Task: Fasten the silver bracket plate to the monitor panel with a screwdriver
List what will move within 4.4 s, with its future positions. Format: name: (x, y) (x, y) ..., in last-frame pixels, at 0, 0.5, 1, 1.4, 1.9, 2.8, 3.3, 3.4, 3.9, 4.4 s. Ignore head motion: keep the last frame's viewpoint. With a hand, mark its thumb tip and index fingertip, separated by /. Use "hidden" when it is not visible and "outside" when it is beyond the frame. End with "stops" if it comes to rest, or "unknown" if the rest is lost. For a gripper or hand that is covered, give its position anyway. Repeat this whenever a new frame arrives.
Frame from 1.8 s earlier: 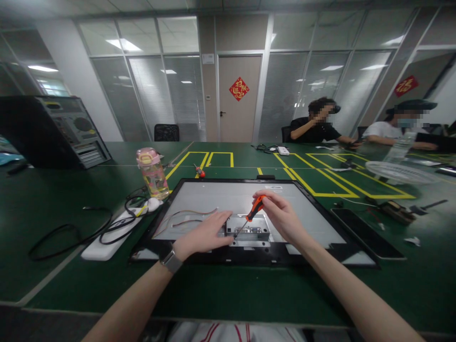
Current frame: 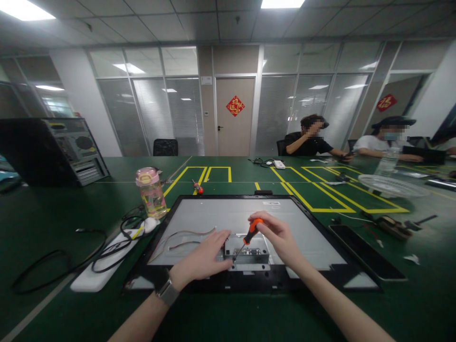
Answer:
right hand: (258, 224)/(252, 221) (259, 222)/(253, 219) (260, 219)/(255, 212) (260, 218)/(256, 216) (258, 218)/(254, 218) (256, 216)/(244, 211) (264, 220)/(253, 212) (261, 224)/(253, 217) (258, 229)/(252, 226) (260, 225)/(251, 223)

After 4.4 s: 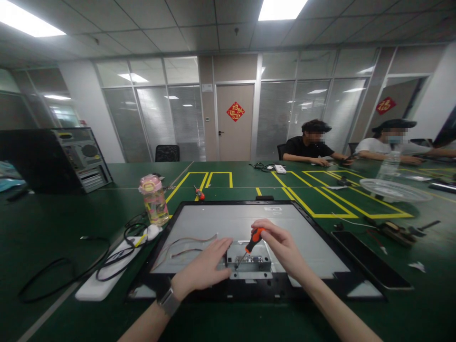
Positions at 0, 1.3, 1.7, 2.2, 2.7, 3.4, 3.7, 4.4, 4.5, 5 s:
right hand: (262, 232)/(253, 230) (262, 232)/(253, 218) (263, 231)/(253, 217) (261, 232)/(253, 222) (263, 229)/(254, 219) (261, 231)/(254, 225) (263, 231)/(257, 231) (263, 230)/(256, 225) (262, 233)/(257, 228) (262, 232)/(254, 224)

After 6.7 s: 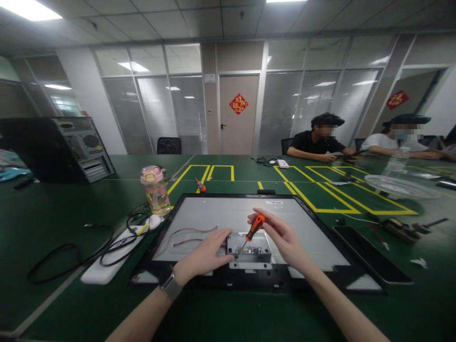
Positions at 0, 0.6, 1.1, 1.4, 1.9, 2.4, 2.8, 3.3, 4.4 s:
orange and black screwdriver: (251, 234) (252, 234) (273, 226) (269, 229) stops
right hand: (263, 224)/(254, 211) (259, 227)/(255, 213) (272, 215)/(273, 205) (268, 218)/(269, 208) (266, 219)/(267, 209) (275, 215)/(269, 213) (274, 217)/(268, 216) (277, 212)/(269, 212) (276, 214)/(266, 212)

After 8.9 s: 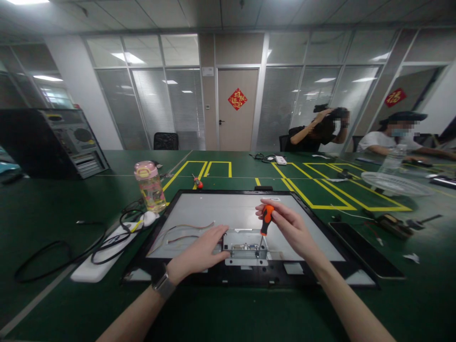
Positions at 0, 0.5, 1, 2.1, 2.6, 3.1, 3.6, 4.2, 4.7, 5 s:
right hand: (273, 212)/(263, 202) (273, 212)/(263, 206) (268, 217)/(264, 206) (267, 217)/(263, 210) (274, 214)/(267, 214) (273, 214)/(266, 212) (272, 213)/(265, 206) (266, 218)/(264, 210) (271, 214)/(263, 208) (268, 218)/(265, 213)

